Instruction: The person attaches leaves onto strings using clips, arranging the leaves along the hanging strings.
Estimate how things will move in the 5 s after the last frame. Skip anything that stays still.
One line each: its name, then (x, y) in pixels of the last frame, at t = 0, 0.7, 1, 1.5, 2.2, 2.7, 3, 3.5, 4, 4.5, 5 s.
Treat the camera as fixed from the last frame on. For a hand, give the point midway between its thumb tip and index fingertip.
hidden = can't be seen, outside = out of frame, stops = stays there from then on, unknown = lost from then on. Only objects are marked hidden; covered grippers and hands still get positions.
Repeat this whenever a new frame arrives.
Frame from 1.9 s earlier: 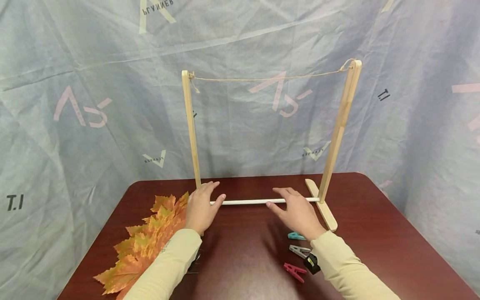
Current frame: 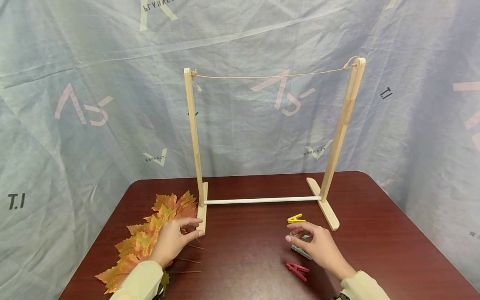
red clothespin: (297, 270) (297, 270) (297, 270) (297, 270) (296, 268) (296, 268) (294, 261) (293, 248) (297, 231) (296, 210) (291, 196)
orange maple leaf: (121, 272) (121, 272) (121, 272) (121, 272) (124, 270) (126, 272) (128, 274) (135, 271) (161, 268) (180, 257) (192, 247)
left hand: (213, 225) (206, 244) (206, 254) (205, 265) (199, 274) (199, 270) (201, 263) (206, 254) (213, 239) (221, 219) (224, 203)
right hand: (295, 232) (301, 250) (303, 256) (303, 263) (303, 273) (304, 271) (301, 264) (301, 246) (303, 229) (303, 206) (299, 193)

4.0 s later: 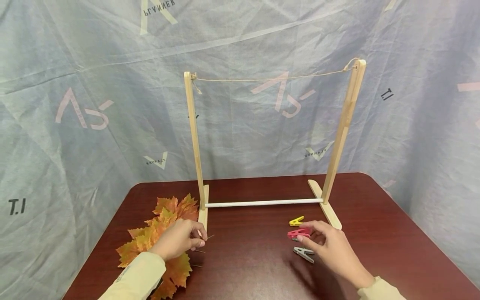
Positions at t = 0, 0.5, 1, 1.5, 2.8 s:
red clothespin: (299, 234) (297, 212) (292, 199) (292, 185) (273, 149)
orange maple leaf: (162, 272) (181, 261) (193, 250) (200, 240) (216, 209)
left hand: (214, 243) (222, 222) (225, 206) (228, 194) (236, 166)
right hand: (305, 231) (305, 209) (300, 196) (299, 183) (282, 149)

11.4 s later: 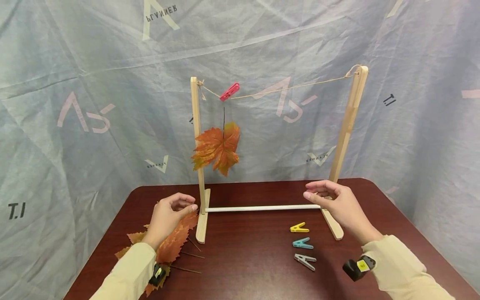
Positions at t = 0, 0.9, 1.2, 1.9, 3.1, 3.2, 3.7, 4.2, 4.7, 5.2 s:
gray clothespin: (305, 261) (305, 261) (305, 261) (305, 261) (305, 261) (305, 261) (305, 260) (305, 260) (304, 255) (302, 247)
left hand: (206, 203) (201, 228) (202, 238) (202, 252) (200, 269) (200, 269) (200, 270) (199, 269) (201, 266) (203, 262)
right hand: (314, 190) (315, 214) (317, 222) (319, 239) (316, 259) (315, 260) (313, 264) (313, 263) (312, 257) (310, 248)

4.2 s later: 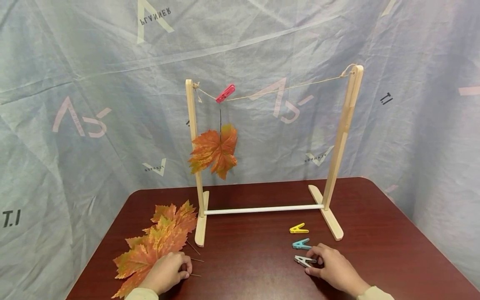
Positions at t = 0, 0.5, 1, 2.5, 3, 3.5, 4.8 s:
gray clothespin: (305, 262) (304, 256) (301, 248) (301, 241) (302, 236) (300, 222) (295, 194)
orange maple leaf: (138, 264) (137, 265) (135, 266) (146, 271) (158, 269) (178, 264) (209, 239)
left hand: (199, 273) (201, 270) (202, 266) (212, 248) (217, 239) (224, 228) (239, 200)
right hand: (313, 265) (312, 258) (310, 249) (309, 237) (309, 234) (309, 220) (308, 194)

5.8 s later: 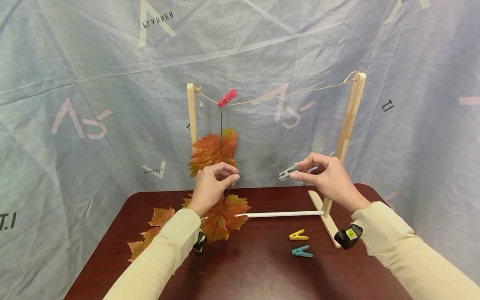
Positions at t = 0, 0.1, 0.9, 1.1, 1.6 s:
gray clothespin: (289, 172) (288, 169) (277, 138) (274, 129) (269, 105)
orange maple leaf: (223, 215) (224, 213) (240, 192) (243, 187) (246, 173)
left hand: (248, 175) (250, 173) (257, 148) (258, 141) (260, 127)
right hand: (302, 174) (301, 169) (290, 137) (286, 127) (280, 104)

